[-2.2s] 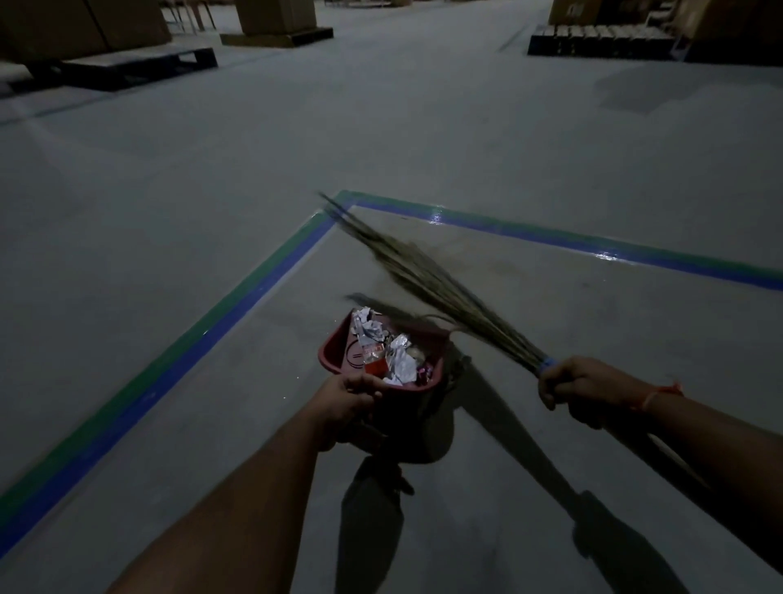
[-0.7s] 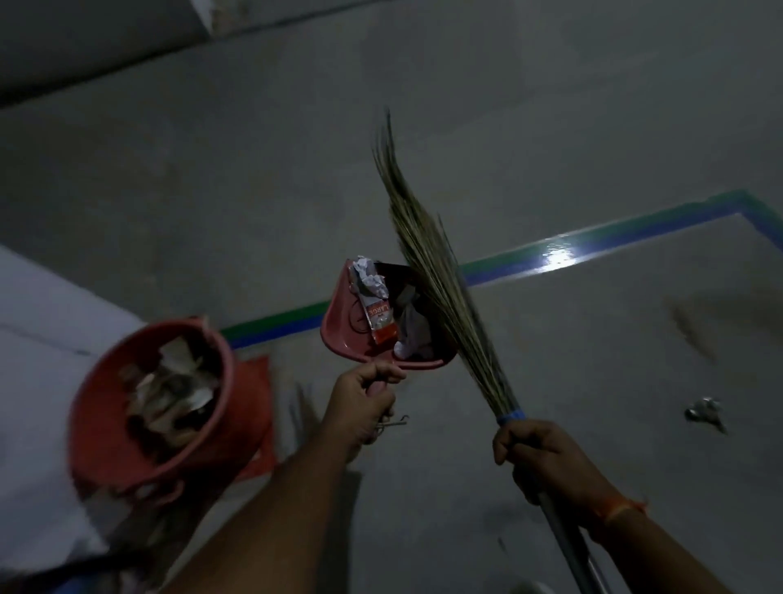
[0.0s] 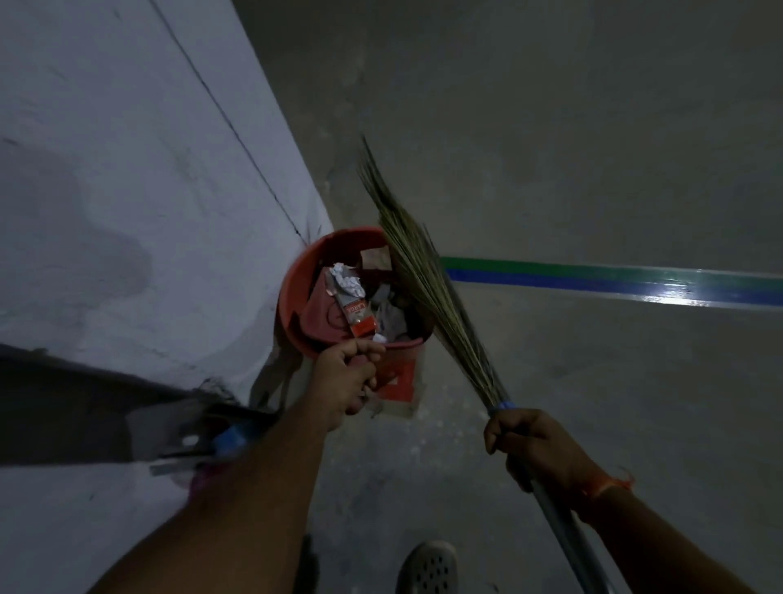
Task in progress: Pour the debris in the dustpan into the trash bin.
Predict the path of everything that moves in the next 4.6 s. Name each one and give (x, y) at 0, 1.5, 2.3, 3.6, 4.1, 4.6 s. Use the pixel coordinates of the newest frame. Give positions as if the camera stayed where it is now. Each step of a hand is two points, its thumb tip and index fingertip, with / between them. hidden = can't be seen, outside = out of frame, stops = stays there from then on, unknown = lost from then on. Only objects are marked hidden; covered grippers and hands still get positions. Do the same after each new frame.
red plastic dustpan: (358, 311) outside outside outside outside outside
grass broom with metal and blue handle: (492, 389) outside outside outside outside outside
clump of wrappers and paper scraps: (365, 306) (590, 330) hidden hidden hidden hidden
left hand: (369, 375)/(381, 359) outside outside outside outside outside
right hand: (500, 439)/(493, 450) outside outside outside outside outside

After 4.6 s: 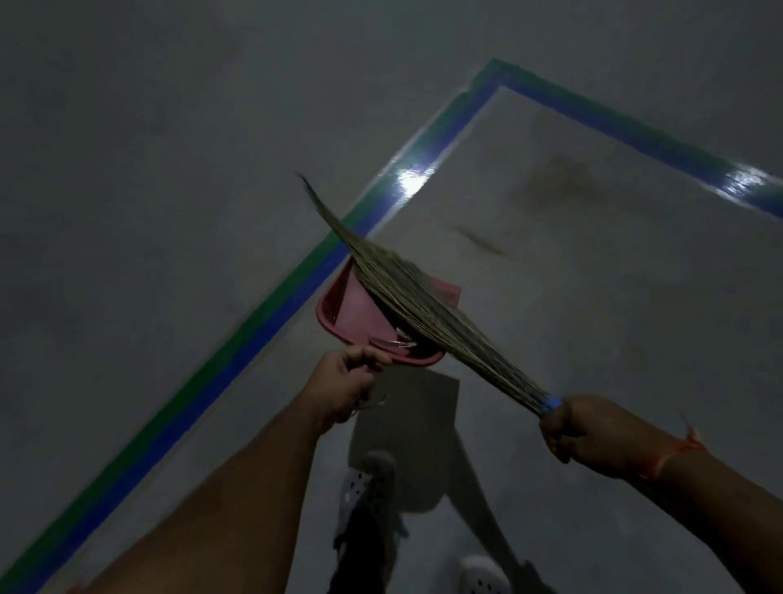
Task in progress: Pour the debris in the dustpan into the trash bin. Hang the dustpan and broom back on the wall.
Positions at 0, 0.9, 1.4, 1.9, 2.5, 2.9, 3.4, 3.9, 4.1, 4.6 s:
red plastic dustpan: (379, 316) outside outside outside outside outside hidden hidden hidden hidden
grass broom with metal and blue handle: (529, 394) outside outside outside outside outside hidden hidden hidden hidden
left hand: (361, 388)/(385, 373) outside outside outside outside outside unknown
right hand: (564, 445)/(567, 456) outside outside outside outside outside unknown

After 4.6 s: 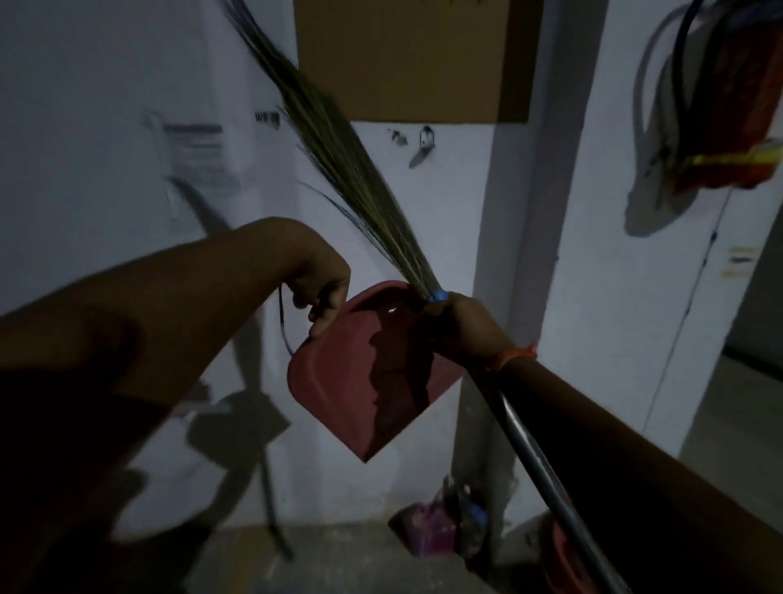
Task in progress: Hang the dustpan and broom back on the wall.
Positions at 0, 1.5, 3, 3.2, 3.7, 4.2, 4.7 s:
red plastic dustpan: (371, 367) (372, 239) (346, 248) (356, 242) (397, 212) (421, 171) (398, 156)
grass broom with metal and blue handle: (426, 282) (426, 113) (380, 112) (380, 97) (406, 68) (435, 34) (426, 17)
left hand: (300, 300)/(317, 335) (350, 178)/(372, 184) (338, 196)/(357, 202) (342, 198)/(360, 202) (376, 89)/(377, 90) (406, 35)/(404, 42) (412, 22)/(405, 33)
right hand: (424, 338)/(416, 326) (415, 158)/(409, 148) (384, 143)/(375, 146) (380, 131)/(371, 132) (392, 98)/(385, 91) (422, 58)/(414, 58) (407, 39)/(403, 33)

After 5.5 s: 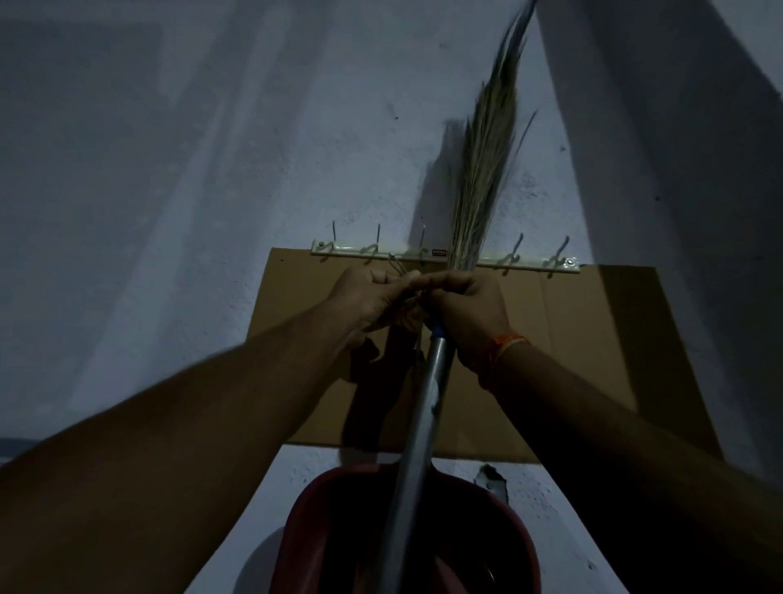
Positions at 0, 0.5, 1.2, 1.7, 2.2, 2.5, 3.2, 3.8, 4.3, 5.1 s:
red plastic dustpan: (410, 541) (388, 495) (387, 458) (384, 453) (382, 477) (364, 514) hidden hidden hidden hidden
grass broom with metal and blue handle: (459, 272) (472, 245) (463, 215) (460, 211) (458, 248) (477, 256) outside hidden hidden hidden
left hand: (425, 275)/(415, 294) (389, 260)/(403, 257) (416, 235)/(424, 231) (407, 231)/(417, 229) (414, 271)/(420, 263) (417, 282)/(422, 270) outside unknown
right hand: (429, 295)/(415, 289) (451, 271)/(432, 266) (438, 232)/(426, 228) (431, 226)/(423, 224) (441, 270)/(426, 265) (461, 281)/(444, 284) (741, 327)/(704, 331) unknown

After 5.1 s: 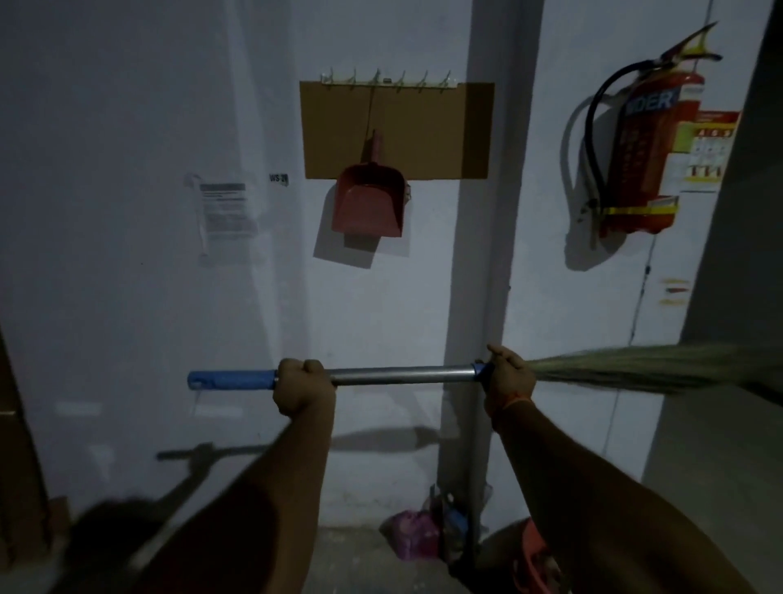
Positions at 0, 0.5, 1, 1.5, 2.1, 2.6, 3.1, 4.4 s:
grass broom with metal and blue handle: (502, 370) (467, 487) (431, 493) (422, 428) (403, 292) (435, 231) (449, 211) (433, 189)
left hand: (309, 362)/(308, 373) (370, 310)/(367, 323) (424, 327)/(418, 331) (433, 317)/(432, 317) (416, 138)/(423, 120) (432, 103)/(433, 97) (436, 101)/(439, 95) (422, 87)/(418, 83)
right hand: (488, 361)/(486, 349) (466, 399)/(465, 398) (405, 219)/(384, 234) (406, 182)/(396, 181) (423, 121)/(419, 134) (445, 101)/(446, 93) (453, 101)/(444, 92) (433, 90)/(435, 87)

